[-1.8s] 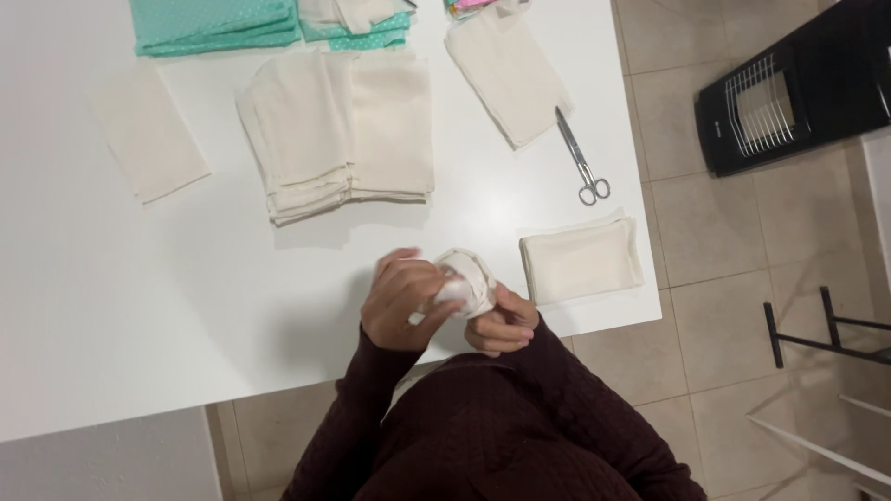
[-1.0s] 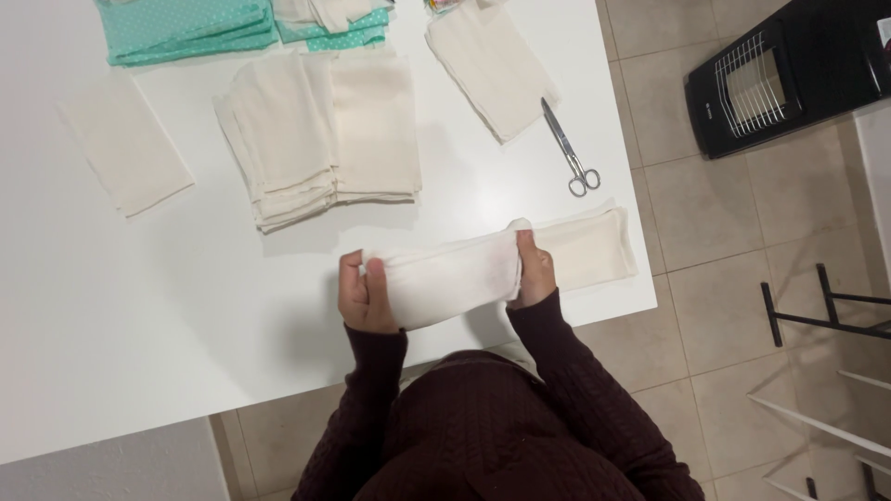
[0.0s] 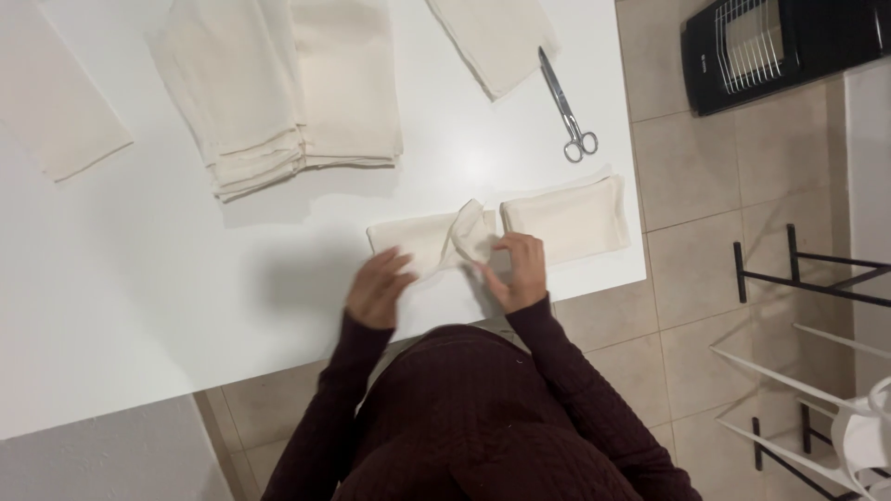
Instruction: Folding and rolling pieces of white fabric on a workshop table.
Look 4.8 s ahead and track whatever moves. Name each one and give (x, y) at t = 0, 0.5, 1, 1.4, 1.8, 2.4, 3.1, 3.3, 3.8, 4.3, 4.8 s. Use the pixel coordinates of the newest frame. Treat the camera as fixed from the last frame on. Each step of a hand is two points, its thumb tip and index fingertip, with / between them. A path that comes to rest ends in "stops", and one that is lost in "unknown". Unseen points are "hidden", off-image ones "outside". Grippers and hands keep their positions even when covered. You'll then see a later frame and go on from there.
white fabric pouch: (434, 241) (425, 251) (461, 275) (479, 299) (472, 299) (470, 299) (478, 311) (480, 312) (487, 293) (497, 293) (473, 302)
left hand: (396, 275)/(412, 273) (430, 283)/(417, 242) (456, 241)/(465, 235) (446, 269)/(444, 281) (475, 306)/(451, 307) (470, 306)/(464, 265) (472, 304)/(471, 280) (472, 287)/(471, 267) (479, 303)/(472, 267) (479, 306)/(474, 287) (445, 280)/(445, 274)
right hand: (481, 259)/(493, 244) (486, 247)/(486, 240) (473, 256)/(481, 251) (496, 276)/(492, 266) (477, 328)/(475, 304) (480, 303)/(479, 286) (494, 286)/(502, 292) (487, 295)/(493, 298) (483, 289)/(481, 290) (477, 303)/(494, 295) (489, 318)/(506, 285)

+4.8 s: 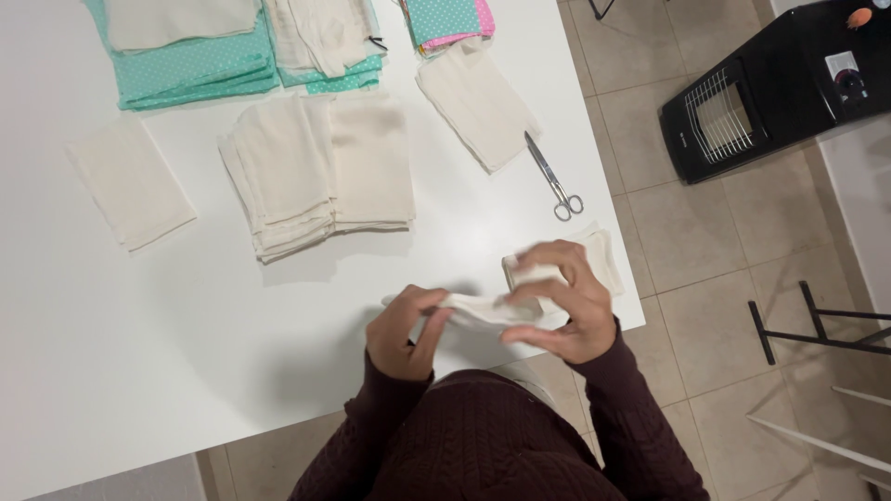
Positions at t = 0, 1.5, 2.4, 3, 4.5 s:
white fabric pouch: (471, 309) (549, 271) (563, 264) (554, 280) (554, 280)
white fabric pouch: (372, 159) (372, 159) (372, 159) (359, 160) (367, 303)
left hand: (450, 304)/(450, 300) (530, 292)/(529, 289) (549, 306)/(556, 266) (373, 236)/(375, 226) (371, 316)/(360, 301)
right hand: (490, 334)/(503, 304) (592, 250)/(596, 249) (545, 279)/(554, 242) (522, 286)/(530, 255) (392, 299)/(394, 294)

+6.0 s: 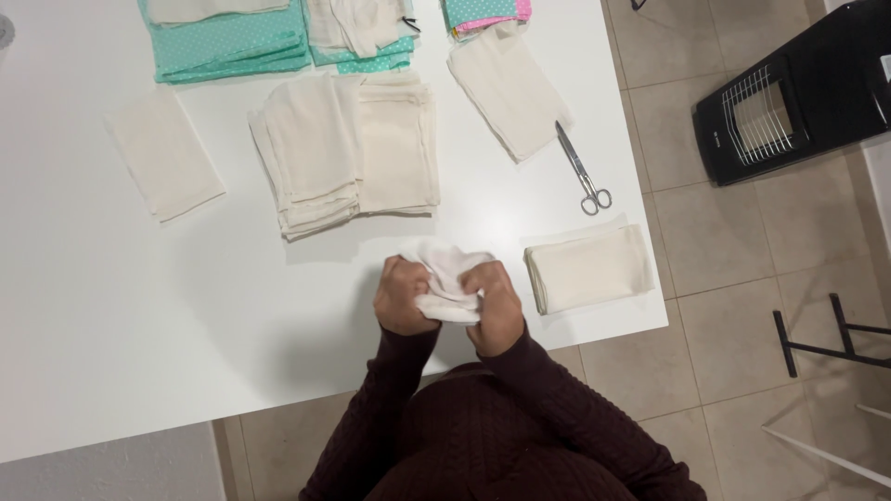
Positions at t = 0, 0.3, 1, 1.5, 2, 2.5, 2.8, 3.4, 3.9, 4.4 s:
white fabric pouch: (448, 283) (431, 289) (476, 288) (464, 295) (482, 303) (473, 300) (481, 305) (471, 274) (442, 273) (432, 277)
left hand: (419, 277)/(431, 288) (384, 267)/(406, 268) (477, 309)/(460, 303) (426, 301)/(456, 292) (424, 301)/(455, 284) (423, 290)/(459, 291) (426, 286)/(448, 304) (450, 285)/(448, 280) (396, 275)/(394, 243) (401, 273)/(417, 263)
right hand: (467, 282)/(463, 290) (432, 296)/(442, 316) (491, 253)/(495, 260) (478, 285)/(466, 269) (529, 300)/(473, 303) (529, 281)/(509, 315) (531, 281)/(516, 331) (466, 307)/(461, 285) (511, 277)/(497, 270) (499, 269)/(480, 237)

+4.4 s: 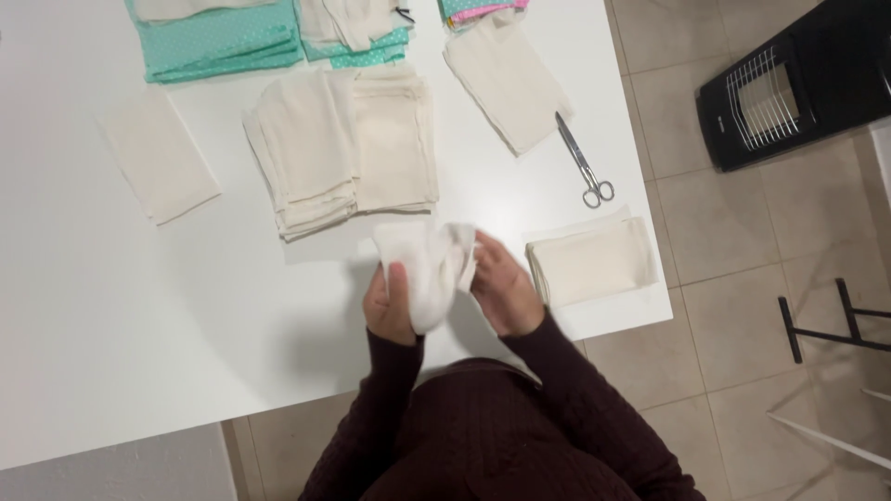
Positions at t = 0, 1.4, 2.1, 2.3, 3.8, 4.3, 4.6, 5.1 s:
white fabric pouch: (426, 270) (441, 303) (444, 274) (431, 279) (439, 278) (443, 279) (431, 282) (422, 258)
left hand: (393, 267)/(410, 257) (373, 284)/(388, 290) (390, 305)/(397, 313) (412, 296)/(421, 293) (474, 289)/(479, 256) (455, 286)/(463, 254) (406, 269)/(385, 236) (381, 295)/(374, 293)
right hand: (493, 260)/(474, 228) (514, 292)/(540, 323) (521, 290)/(508, 287) (512, 275)/(512, 265) (498, 262)/(496, 239) (437, 292)/(440, 244) (465, 263)/(459, 230) (488, 261)/(486, 262)

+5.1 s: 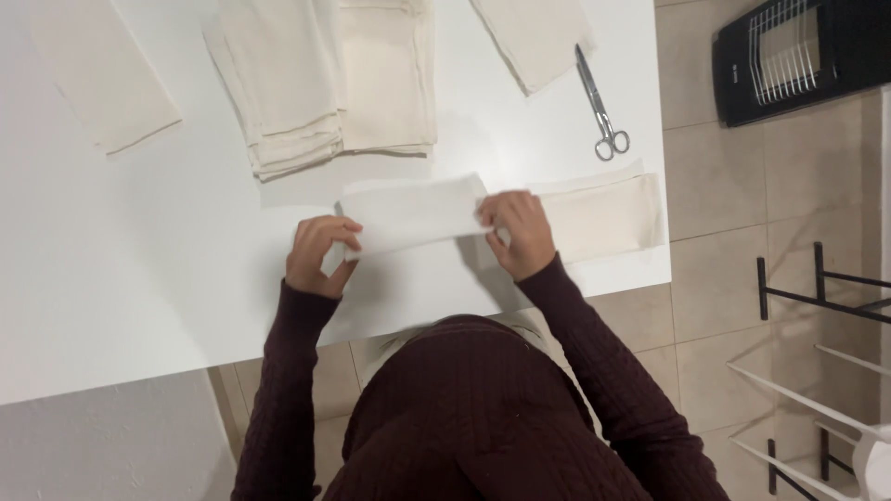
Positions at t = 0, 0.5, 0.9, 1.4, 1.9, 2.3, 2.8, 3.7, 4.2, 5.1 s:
white fabric pouch: (415, 216) (392, 236) (389, 240) (391, 239) (390, 238) (391, 235) (393, 240) (385, 247) (548, 257) (602, 222)
left hand: (368, 253)/(361, 251) (414, 255)/(413, 217) (411, 261)/(383, 215) (412, 263)/(381, 215) (413, 263)/(380, 214) (414, 263)/(381, 215) (414, 266)/(381, 217) (372, 242)/(328, 197) (498, 250)/(493, 239) (551, 252)/(530, 252)
right hand: (485, 224)/(484, 225) (470, 286)/(456, 273) (425, 238)/(424, 230) (426, 237)/(424, 231) (417, 236)/(422, 231) (407, 196)/(412, 192) (406, 189)/(412, 185) (418, 250)/(426, 234) (614, 231)/(615, 235) (572, 225)/(589, 186)

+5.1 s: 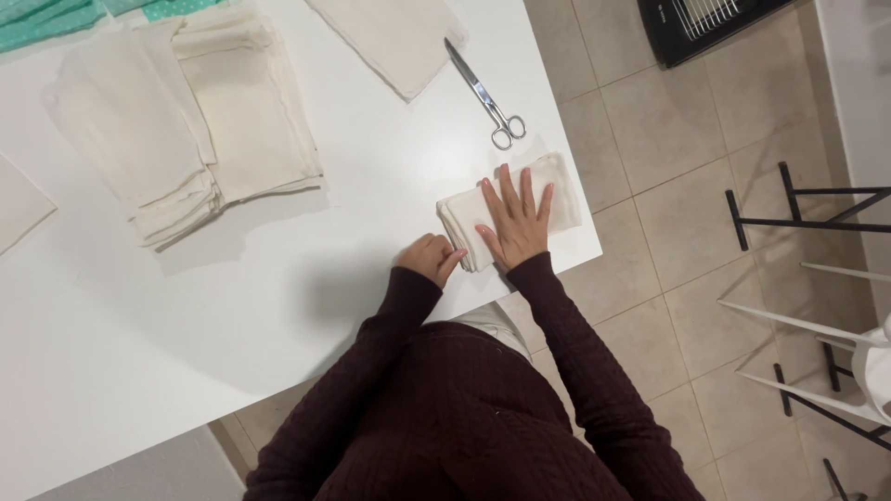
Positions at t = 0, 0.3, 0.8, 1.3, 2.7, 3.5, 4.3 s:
white fabric pouch: (139, 118) (139, 118) (139, 118) (139, 118) (153, 137) (309, 231) (314, 274)
left hand: (464, 254)/(445, 258) (419, 267)/(407, 261) (315, 321)/(316, 299) (260, 404)/(246, 386) (110, 351)/(73, 341) (356, 287)/(349, 279) (313, 314)/(311, 308)
right hand: (475, 224)/(482, 181) (477, 225)/(486, 181) (355, 270)/(377, 211) (136, 374)/(106, 319) (177, 185)/(167, 182) (414, 280)/(408, 262) (318, 301)/(337, 292)

